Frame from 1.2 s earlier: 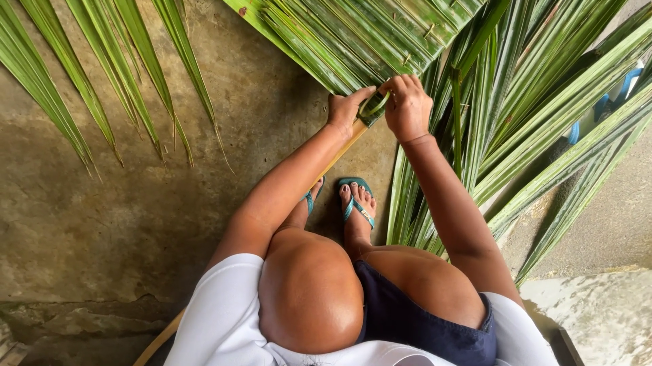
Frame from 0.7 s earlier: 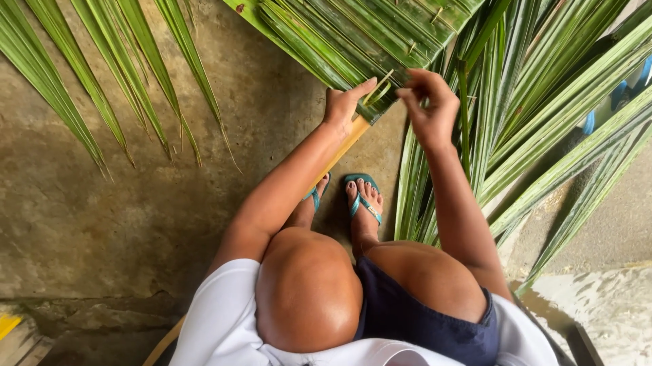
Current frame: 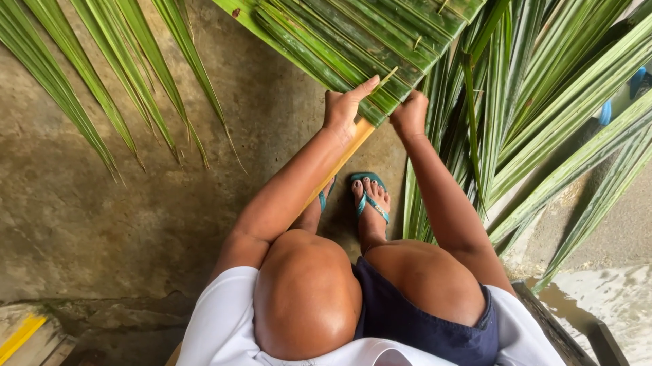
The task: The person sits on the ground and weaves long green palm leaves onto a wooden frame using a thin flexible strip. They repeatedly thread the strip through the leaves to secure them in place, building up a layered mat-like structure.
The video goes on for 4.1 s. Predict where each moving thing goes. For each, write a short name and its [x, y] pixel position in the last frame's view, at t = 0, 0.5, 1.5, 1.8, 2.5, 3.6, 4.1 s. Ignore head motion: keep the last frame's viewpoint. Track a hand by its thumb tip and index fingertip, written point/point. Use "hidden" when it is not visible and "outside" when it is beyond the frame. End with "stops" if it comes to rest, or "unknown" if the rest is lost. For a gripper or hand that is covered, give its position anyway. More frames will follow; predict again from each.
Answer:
thin flexible stitching strip: [385, 81] [385, 85] [385, 84] [385, 83] [389, 83] [377, 89] [368, 115]
left hand: [390, 82]/[369, 79] [398, 73]/[370, 83] [394, 78]/[371, 83] [391, 83]/[371, 78] [393, 82]/[372, 74] [377, 88]/[363, 86] [380, 80]/[367, 88]
right hand: [387, 94]/[389, 98] [390, 90]/[390, 102] [381, 91]/[380, 104] [378, 92]/[377, 102] [383, 97]/[381, 103] [361, 112]/[364, 114] [327, 146]/[336, 153]

